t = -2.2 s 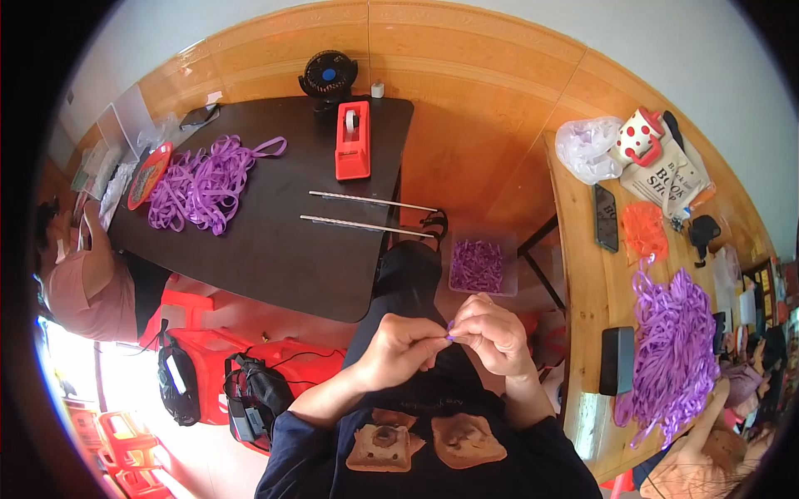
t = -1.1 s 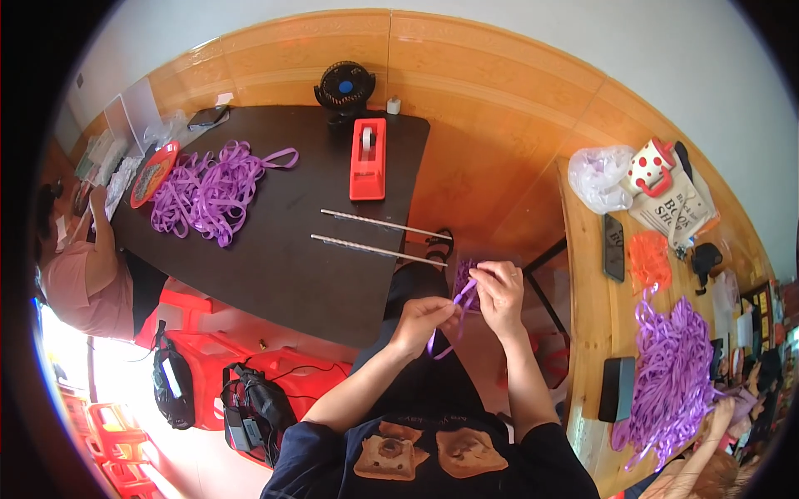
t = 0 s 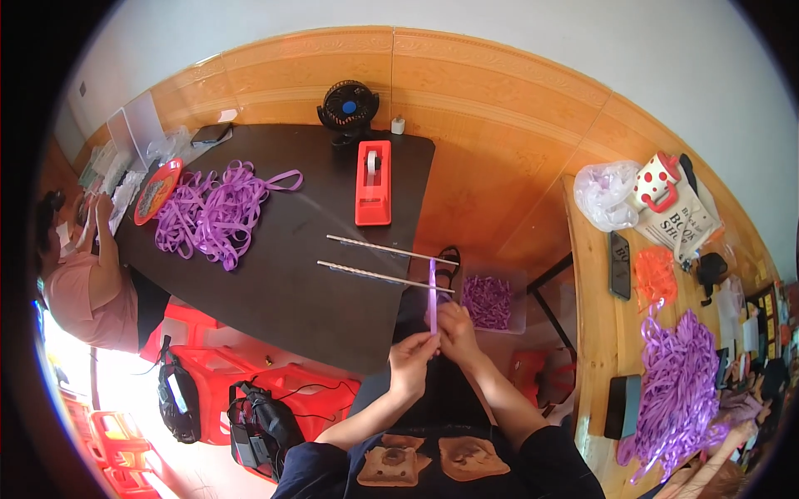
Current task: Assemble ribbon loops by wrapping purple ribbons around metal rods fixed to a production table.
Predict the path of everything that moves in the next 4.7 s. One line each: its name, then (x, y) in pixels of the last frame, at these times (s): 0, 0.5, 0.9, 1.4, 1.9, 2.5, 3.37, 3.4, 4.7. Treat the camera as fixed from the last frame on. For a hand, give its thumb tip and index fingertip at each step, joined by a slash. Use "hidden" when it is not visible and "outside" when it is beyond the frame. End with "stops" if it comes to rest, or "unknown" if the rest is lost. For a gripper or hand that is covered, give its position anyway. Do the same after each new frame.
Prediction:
purple ribbon loop: (433, 299) (417, 336) (415, 343) (416, 341) (419, 337) (420, 334) (426, 314) stops
left hand: (435, 339)/(438, 335) (405, 374)/(411, 375) (404, 389)/(407, 388) (413, 374)/(414, 372) (414, 378)/(413, 380) (397, 381)/(402, 386) (424, 266)/(442, 258) stops
right hand: (433, 328)/(431, 320) (406, 391)/(403, 391) (401, 413)/(398, 410) (400, 417)/(395, 418) (447, 330)/(439, 319) (418, 349)/(417, 343) (422, 354)/(420, 350) (422, 355)/(420, 351) (412, 354)/(412, 345)

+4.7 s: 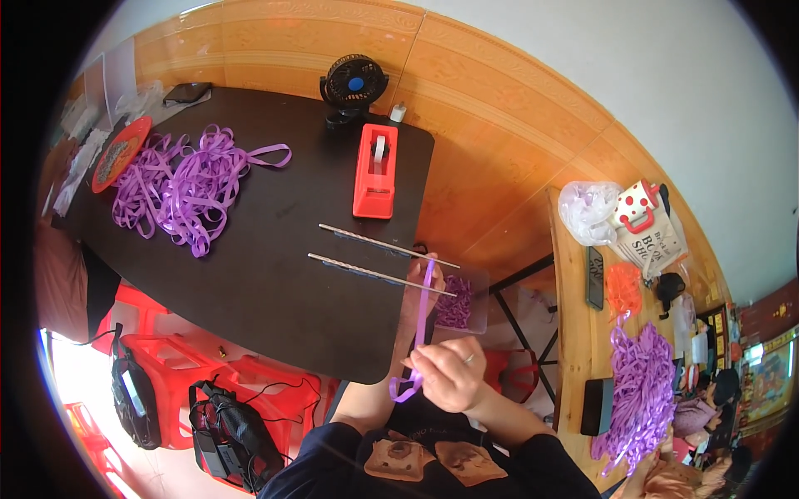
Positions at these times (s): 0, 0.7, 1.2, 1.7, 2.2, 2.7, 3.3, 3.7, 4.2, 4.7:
purple ribbon loop: (422, 324) (429, 262) (421, 279) (416, 279) (413, 302) (409, 295) (409, 300) (414, 300) (414, 310) (429, 255)
left hand: (411, 266)/(431, 256) (410, 271)/(417, 262) (422, 275)/(423, 266) (418, 269)/(425, 267) (416, 275)/(422, 272) (413, 340)/(412, 328) (403, 345)/(405, 346) (406, 350)/(405, 351) (385, 354)/(394, 355) (418, 310)/(413, 296)
right hand: (413, 363)/(418, 355) (431, 232)/(427, 235) (417, 272)/(411, 276) (435, 322)/(437, 313) (405, 364)/(410, 354) (400, 385)/(392, 374) (403, 384)/(394, 366) (417, 335)/(413, 327) (415, 326)/(418, 321) (426, 245)/(431, 248)

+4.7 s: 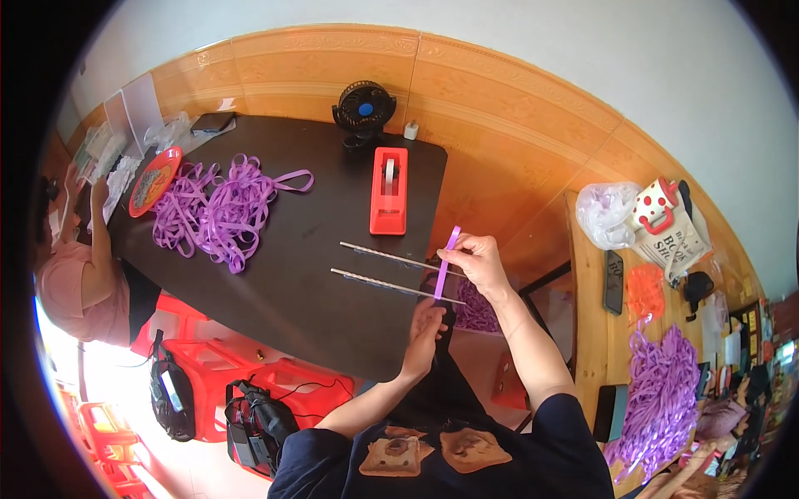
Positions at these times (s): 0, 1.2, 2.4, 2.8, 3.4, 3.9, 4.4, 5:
purple ribbon loop: (444, 264) (431, 283) (437, 286) stops
left hand: (438, 315)/(435, 302) (431, 286)/(438, 275) (411, 290)/(444, 299) (407, 282)/(445, 299) (412, 280)/(449, 298) (413, 283)/(454, 296) (412, 287)/(450, 297) (410, 290)/(447, 300)
right hand: (442, 254)/(446, 258) (431, 305)/(429, 294) (435, 308)/(432, 312) (462, 255)/(457, 253) (388, 191)/(388, 201) (390, 226)/(393, 233) (439, 251)/(440, 257) (441, 288)/(448, 291)

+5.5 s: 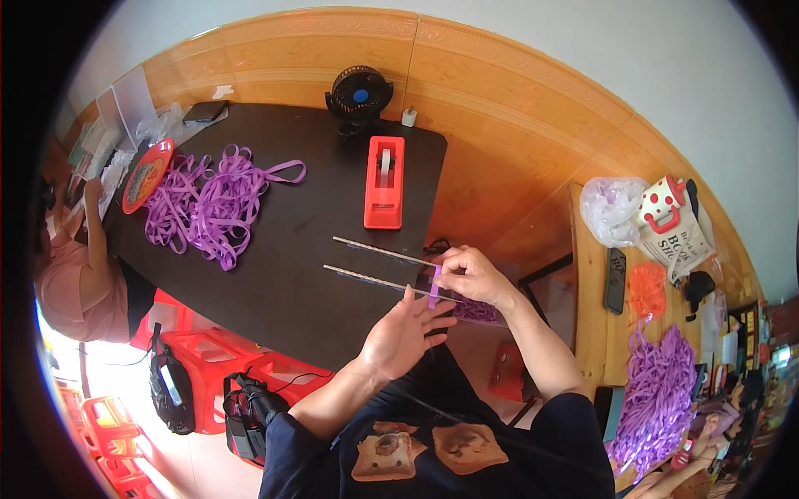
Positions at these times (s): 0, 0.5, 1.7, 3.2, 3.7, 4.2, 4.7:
right hand: (437, 283)/(450, 287) (436, 280)/(448, 284) (442, 287)/(433, 286) (442, 281)/(447, 247) (438, 279)/(444, 248) (439, 280)/(440, 251) (451, 261)/(429, 251)

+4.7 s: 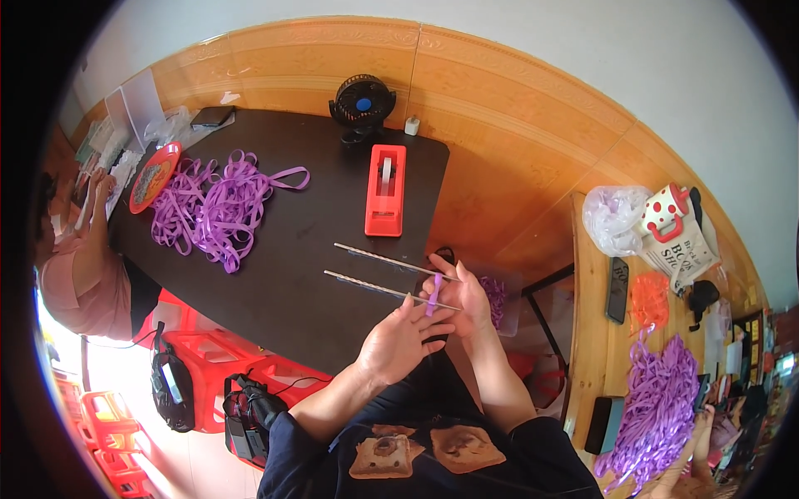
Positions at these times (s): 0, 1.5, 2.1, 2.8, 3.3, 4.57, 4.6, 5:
purple ribbon loop: (290, 178) (290, 178) (290, 178) (286, 184) (316, 297) (471, 348) (468, 348) (461, 362)
left hand: (405, 295)/(445, 304) (406, 297)/(445, 304) (439, 341)/(459, 333) (302, 195)/(295, 190) (387, 351)/(400, 341) (439, 377)/(454, 367) (445, 376)/(463, 362) (448, 377)/(468, 355)
right hand: (453, 270)/(431, 259) (435, 291)/(427, 260) (443, 278)/(431, 265) (512, 287)/(516, 278) (385, 367)/(386, 314) (509, 339)/(513, 323) (500, 344)/(507, 322) (469, 363)/(461, 335)

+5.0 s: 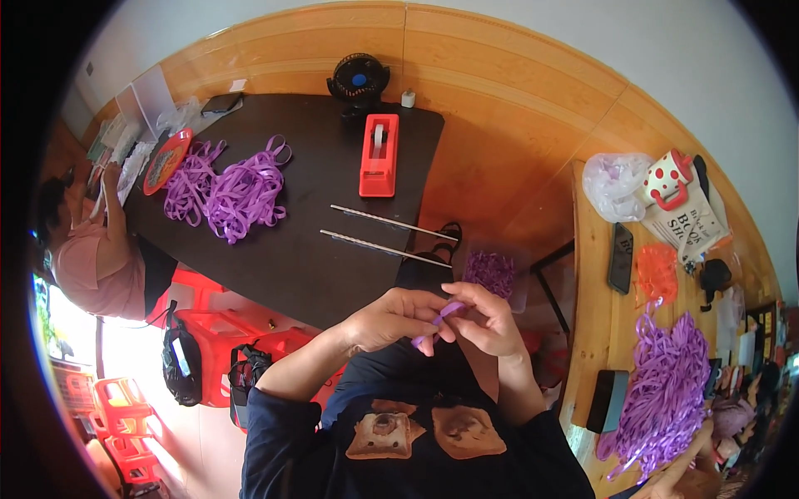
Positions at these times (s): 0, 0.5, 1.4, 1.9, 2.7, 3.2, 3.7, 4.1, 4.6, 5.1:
purple ribbon loop: (444, 313) (440, 328) (448, 318) (447, 317) (461, 300) (460, 326) (435, 283) (439, 294) (446, 287) (461, 307)
left hand: (434, 331)/(456, 310) (436, 329)/(456, 313) (437, 334)/(439, 329) (446, 323)/(453, 330) (455, 296)/(470, 308) (437, 338)/(458, 346) (399, 249)/(431, 240) (434, 269)/(446, 219) (433, 254)/(446, 233) (451, 317)/(465, 302)
right hand: (458, 320)/(447, 288) (449, 334)/(442, 322) (454, 331)/(451, 325) (459, 318)/(455, 310) (473, 288)/(468, 281) (485, 285)/(479, 284) (453, 322)/(451, 319) (434, 361)/(438, 355) (456, 340)/(458, 333) (476, 319)/(479, 292)

